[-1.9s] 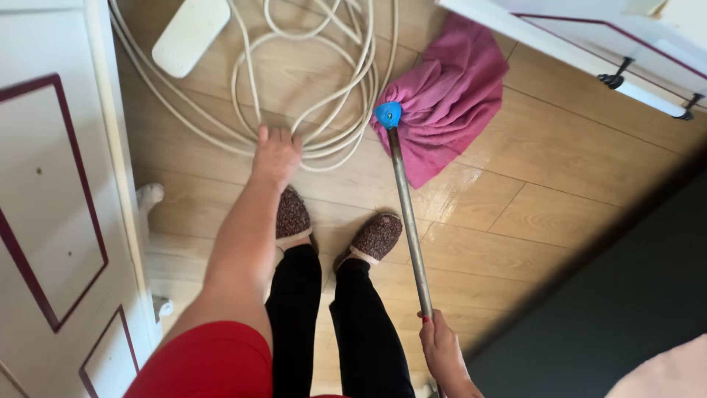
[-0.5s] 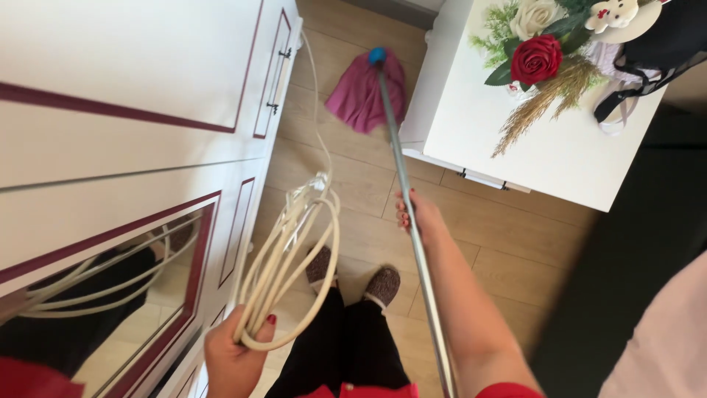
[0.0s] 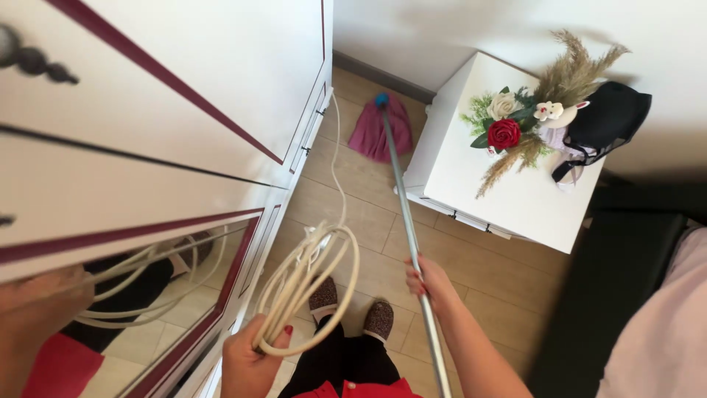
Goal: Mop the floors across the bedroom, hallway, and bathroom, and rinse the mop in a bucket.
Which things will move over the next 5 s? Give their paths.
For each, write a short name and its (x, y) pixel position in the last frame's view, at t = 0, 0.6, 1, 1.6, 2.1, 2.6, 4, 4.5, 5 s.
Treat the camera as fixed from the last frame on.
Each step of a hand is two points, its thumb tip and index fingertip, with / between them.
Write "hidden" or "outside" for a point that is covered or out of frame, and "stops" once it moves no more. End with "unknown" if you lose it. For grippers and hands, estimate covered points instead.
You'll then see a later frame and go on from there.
mop with pink cloth head and metal handle: (404, 205) (390, 231) (395, 328) (489, 350) (453, 369) outside outside outside outside
white power strip with coiled cord: (306, 282) (295, 320) (301, 343) (379, 216) (393, 173) (367, 152) stops
left hand: (290, 334)/(283, 330) (281, 390)/(275, 381) (294, 386)/(280, 386) (370, 231)/(361, 224) (375, 223)/(381, 206) outside outside outside outside
right hand: (417, 255)/(407, 263) (435, 312)/(441, 302) outside/(483, 397) outside outside outside outside outside outside

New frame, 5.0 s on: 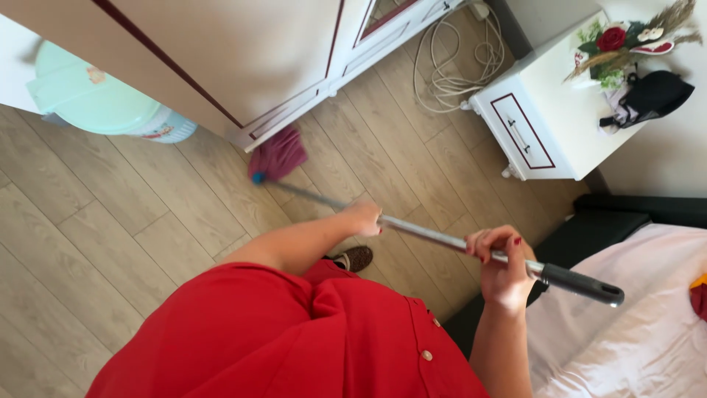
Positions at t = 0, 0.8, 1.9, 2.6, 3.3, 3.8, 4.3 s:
mop with pink cloth head and metal handle: (389, 222) (437, 259) (300, 331) outside outside (151, 342) outside
left hand: (379, 231)/(376, 220) (432, 258)/(436, 257) (298, 314)/(295, 310) (403, 363)/(405, 351) (276, 385)/(272, 377) (183, 308)/(185, 299) outside
right hand: (517, 239)/(489, 244) (465, 305)/(457, 312) (389, 379)/(376, 378) outside outside outside outside

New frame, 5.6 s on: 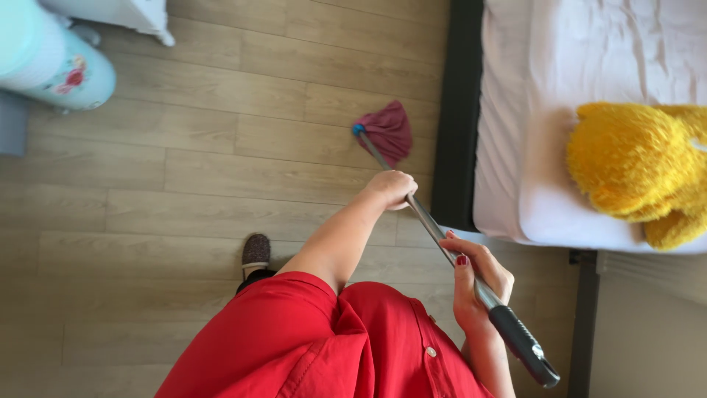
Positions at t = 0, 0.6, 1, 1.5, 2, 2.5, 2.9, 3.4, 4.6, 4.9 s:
mop with pink cloth head and metal handle: (414, 205) (206, 196) (110, 226) (208, 253) (408, 289) (430, 340) (318, 344) (130, 314) outside outside
left hand: (406, 198)/(404, 199) (225, 187)/(222, 185) (134, 220)/(121, 211) (233, 231)/(233, 229) (406, 259)/(409, 256) (432, 328)/(419, 310) (330, 311)/(326, 308) (151, 291)/(149, 295) (416, 360)/(422, 354) (430, 395)/(430, 393)
right hand: (465, 258)/(450, 243) (245, 220)/(228, 220) (150, 252)/(134, 250) (219, 332)/(240, 329) (404, 378)/(412, 385) outside outside (156, 369)/(153, 354) outside outside

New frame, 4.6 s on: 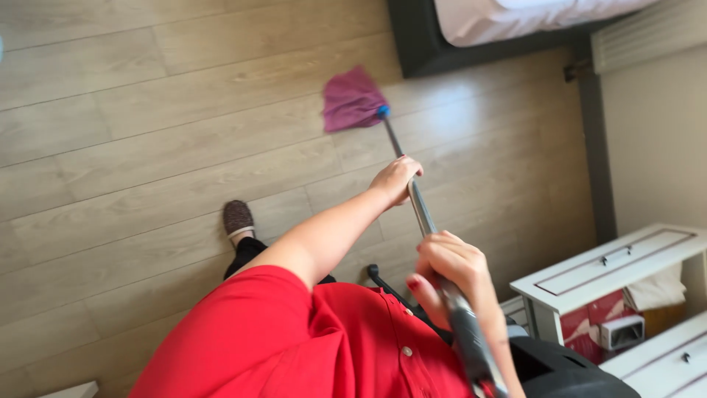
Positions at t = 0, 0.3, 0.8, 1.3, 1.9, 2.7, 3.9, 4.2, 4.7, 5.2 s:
mop with pink cloth head and metal handle: (415, 195) (450, 220) (307, 243) (123, 258) (260, 258) (472, 193) (671, 121) (693, 149) (626, 195) (665, 187)
left hand: (415, 185)/(418, 176) (440, 212)/(439, 211) (322, 229)/(319, 229) (153, 251)/(144, 250) (286, 239)/(287, 235) (451, 199)/(451, 168) (617, 139)/(629, 127) (634, 166)/(627, 161) (561, 207)/(550, 200) (583, 201)/(579, 194)
right hand: (405, 286)/(429, 278) (483, 267)/(480, 261) (367, 307)/(359, 297) (155, 269)/(146, 269) (299, 361)/(300, 355) (461, 257)/(481, 259) outside outside outside outside

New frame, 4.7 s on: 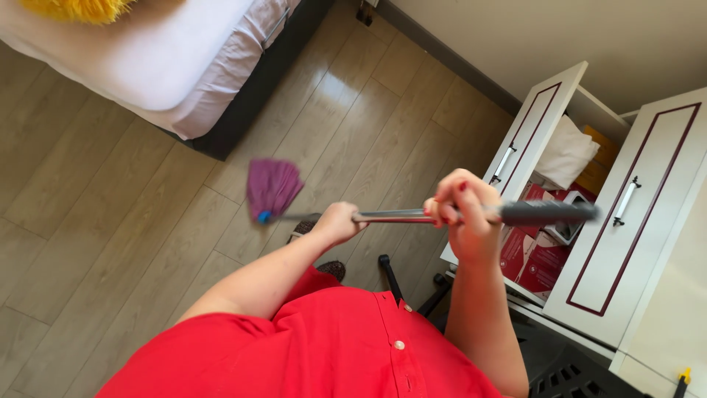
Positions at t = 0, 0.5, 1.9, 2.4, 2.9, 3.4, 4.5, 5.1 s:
mop with pink cloth head and metal handle: (366, 217) (376, 199) (559, 54) (524, 56) (537, 43) (536, 44) (533, 30) (535, 46)
white dresser drawer with maroon trim: (528, 171) (528, 171) (528, 171) (528, 171) (508, 180) (511, 177) (533, 201) (548, 194)
left hand: (368, 224)/(356, 223) (377, 207)/(369, 205) (542, 89)/(539, 84) (550, 54)/(543, 59) (563, 38)/(554, 47) (562, 38)/(551, 48) (555, 24)/(544, 35) (562, 46)/(552, 53)
right hand: (469, 178)/(447, 196) (468, 178)/(448, 195) (565, 26)/(588, 26) (466, 156)/(480, 156) (457, 179)/(468, 175) (465, 178)/(473, 175) (508, 204)/(511, 207) (677, 17)/outside

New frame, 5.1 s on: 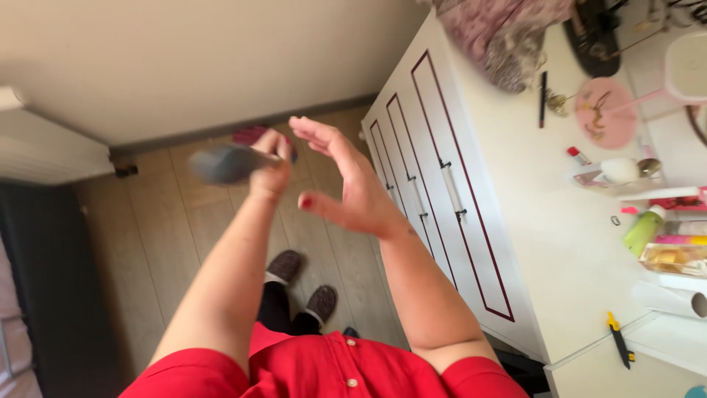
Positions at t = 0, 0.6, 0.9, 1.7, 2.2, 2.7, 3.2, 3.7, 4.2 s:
mop with pink cloth head and metal handle: (262, 159) (260, 167) (286, 142) (329, 161) (347, 225) (385, 380) (341, 392) (294, 333) outside
left hand: (285, 135)/(284, 146) (284, 160)/(284, 159) (307, 142)/(309, 135) (356, 180)/(341, 176) (359, 228)/(348, 219) (384, 371)/(379, 358) (345, 356)/(335, 342) (300, 300)/(292, 291) (363, 370)/(352, 365)
right hand: (296, 193)/(303, 122) (163, 233)/(192, 233) (193, 184)/(195, 179) (248, 174)/(280, 165) (277, 267)/(298, 271) outside outside outside outside

